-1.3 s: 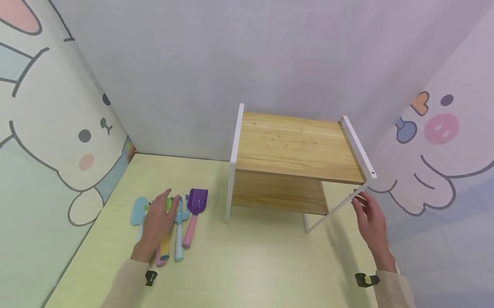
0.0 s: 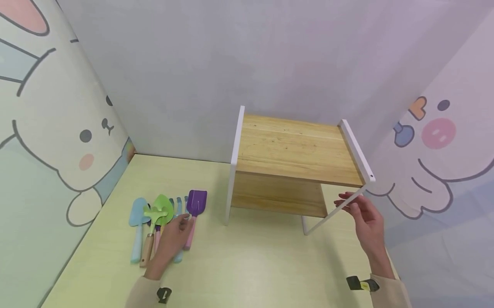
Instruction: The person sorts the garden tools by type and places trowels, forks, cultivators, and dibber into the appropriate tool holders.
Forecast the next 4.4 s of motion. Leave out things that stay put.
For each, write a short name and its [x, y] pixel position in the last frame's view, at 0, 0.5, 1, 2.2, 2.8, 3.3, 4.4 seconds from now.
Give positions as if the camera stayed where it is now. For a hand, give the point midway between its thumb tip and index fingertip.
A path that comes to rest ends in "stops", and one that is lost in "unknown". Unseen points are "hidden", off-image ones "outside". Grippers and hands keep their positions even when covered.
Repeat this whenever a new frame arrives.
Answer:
purple toy shovel with pink handle: [194, 216] [196, 217] [197, 217] [197, 219] [196, 221] [197, 221] [207, 221]
left hand: [189, 219] [193, 227] [194, 228] [194, 232] [194, 235] [195, 236] [203, 240]

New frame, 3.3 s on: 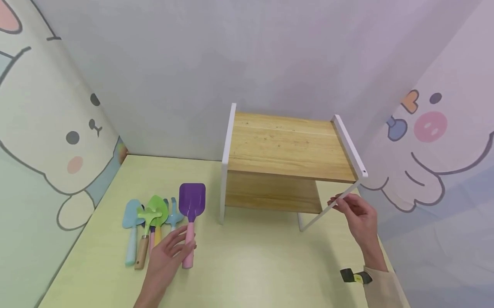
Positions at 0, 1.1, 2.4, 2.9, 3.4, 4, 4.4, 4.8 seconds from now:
purple toy shovel with pink handle: [191, 222] [199, 222] [240, 196] [252, 183] [266, 167] [281, 152] [287, 147] [294, 145]
left hand: [190, 237] [196, 241] [235, 216] [248, 204] [263, 188] [280, 171] [289, 163] [300, 159]

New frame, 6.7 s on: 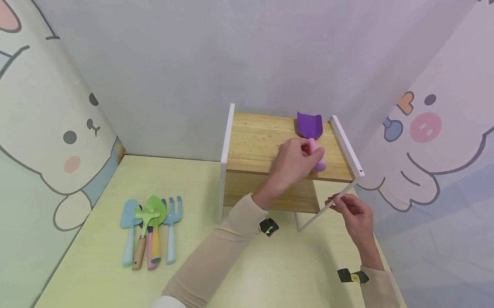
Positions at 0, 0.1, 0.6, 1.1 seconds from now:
left hand: [322, 155] [322, 156] [323, 152] [321, 145]

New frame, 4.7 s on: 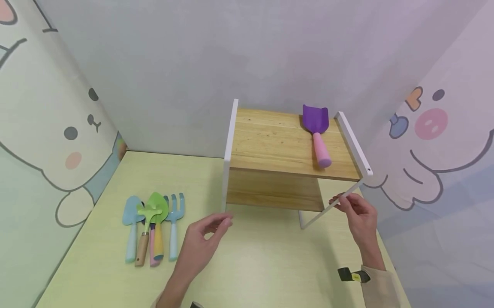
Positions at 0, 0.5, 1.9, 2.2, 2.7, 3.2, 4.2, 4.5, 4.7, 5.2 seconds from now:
light blue garden fork: [174, 224] [174, 224] [174, 224] [174, 224] [174, 224] [174, 224] [182, 224] [183, 225] [185, 225] [187, 225]
left hand: [231, 223] [214, 228] [178, 240] [171, 240] [174, 240] [174, 239] [183, 241] [185, 241] [188, 242] [190, 244]

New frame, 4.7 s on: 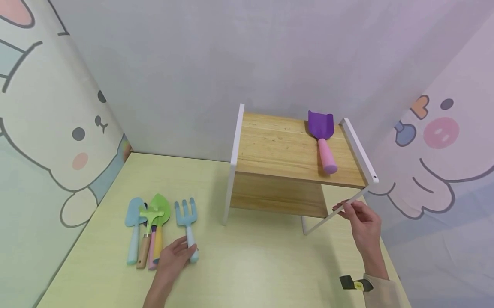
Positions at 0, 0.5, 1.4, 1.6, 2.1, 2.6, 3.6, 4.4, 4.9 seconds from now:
light blue garden fork: [188, 228] [191, 228] [198, 232] [200, 233] [209, 236] [223, 237] [252, 226] [267, 207] [275, 195]
left hand: [190, 245] [192, 248] [198, 255] [200, 256] [206, 260] [218, 262] [247, 251] [264, 230] [273, 219]

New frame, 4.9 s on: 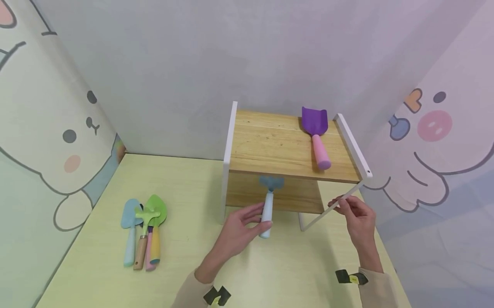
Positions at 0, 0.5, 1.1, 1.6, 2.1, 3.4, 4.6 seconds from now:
light blue garden fork: [270, 193] [277, 187] [284, 184] [289, 184] [295, 186] [299, 186] [299, 186]
left hand: [269, 217] [278, 209] [287, 198] [292, 193] [298, 190] [301, 189] [287, 204]

